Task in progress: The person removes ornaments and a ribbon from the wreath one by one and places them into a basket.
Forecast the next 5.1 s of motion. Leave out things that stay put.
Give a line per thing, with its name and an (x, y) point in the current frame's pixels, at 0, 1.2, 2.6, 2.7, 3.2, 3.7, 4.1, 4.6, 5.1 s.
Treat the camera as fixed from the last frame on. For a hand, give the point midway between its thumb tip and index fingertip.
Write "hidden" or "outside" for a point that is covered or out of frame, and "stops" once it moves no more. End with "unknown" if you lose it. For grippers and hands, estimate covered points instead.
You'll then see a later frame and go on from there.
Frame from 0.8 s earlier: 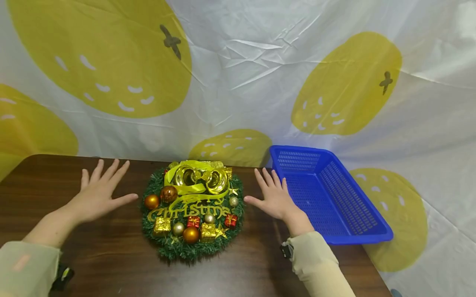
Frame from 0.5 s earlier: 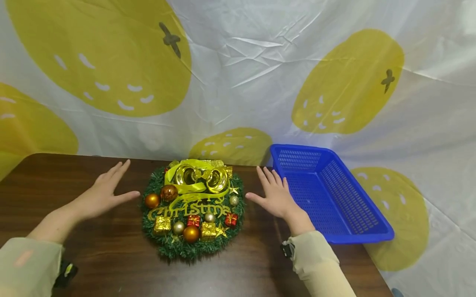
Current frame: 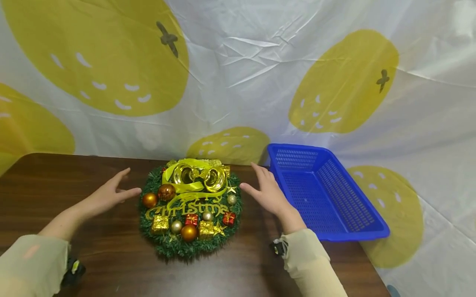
small shiny gold ball ornament: (231, 199) (231, 199) (232, 198) (232, 198) (235, 194) (238, 189) (240, 187) (241, 180) (248, 172)
left hand: (145, 175) (151, 195) (152, 204) stops
right hand: (248, 171) (238, 187) (234, 195) (234, 195) (237, 192) (239, 186) (241, 184) (242, 178) (248, 171)

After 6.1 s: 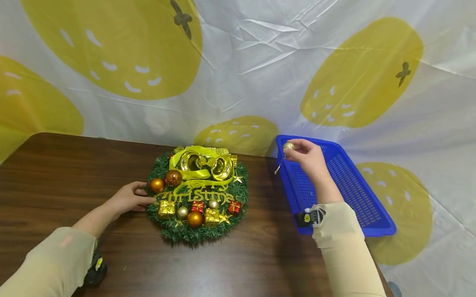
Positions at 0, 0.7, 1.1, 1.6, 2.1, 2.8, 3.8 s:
small shiny gold ball ornament: (288, 148) (313, 145) (318, 153) (315, 171) (301, 191) hidden hidden
right hand: (285, 146) (308, 145) (313, 152) (311, 170) (313, 176) (300, 155) (255, 171)

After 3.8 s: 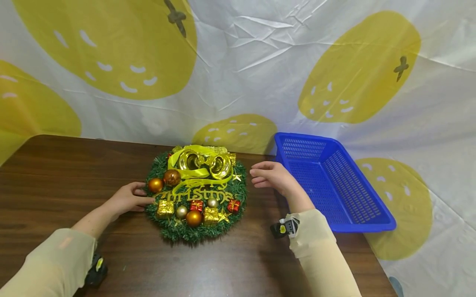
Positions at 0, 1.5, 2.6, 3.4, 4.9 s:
small pale gold ball ornament: (212, 202) (212, 202) (212, 200) (220, 190) (259, 161)
right hand: (254, 169) (217, 192) (215, 196) (222, 187) (261, 159)

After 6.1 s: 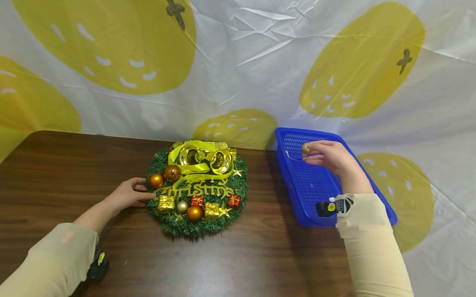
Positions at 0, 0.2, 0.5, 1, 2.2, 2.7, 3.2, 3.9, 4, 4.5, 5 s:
small pale gold ball ornament: (306, 148) (312, 149) (316, 154) (317, 163) (295, 156) stops
right hand: (305, 146) (311, 147) (315, 152) (314, 162) (302, 151) (277, 149) (249, 157) (218, 181) (215, 184) (201, 198) (197, 205)

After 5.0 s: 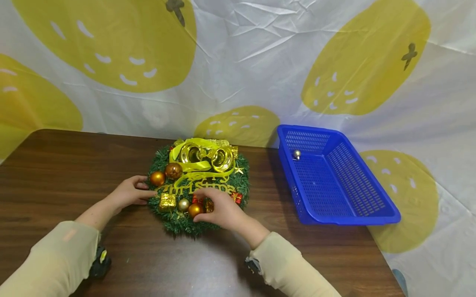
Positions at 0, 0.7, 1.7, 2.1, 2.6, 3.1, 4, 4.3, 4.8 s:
orange ball ornament: (196, 211) (196, 210) (207, 189) (215, 183) (228, 176) (240, 168) (269, 151) (282, 149) (305, 149)
right hand: (199, 203) (199, 207) (210, 187) (218, 180) (230, 173) (242, 166) (270, 149) (282, 146) (302, 146)

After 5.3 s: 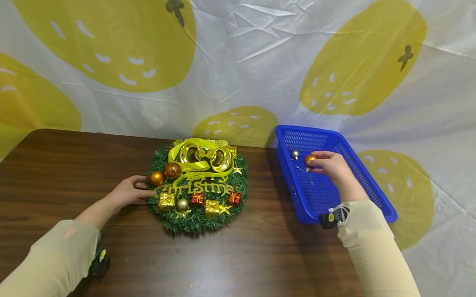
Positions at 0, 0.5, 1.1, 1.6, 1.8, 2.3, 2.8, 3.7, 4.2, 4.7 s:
orange ball ornament: (310, 161) (312, 166) (310, 188) stops
right hand: (307, 158) (309, 162) (297, 156) (272, 148) (261, 149) (230, 161) (213, 173) (193, 190) (188, 194) (186, 199)

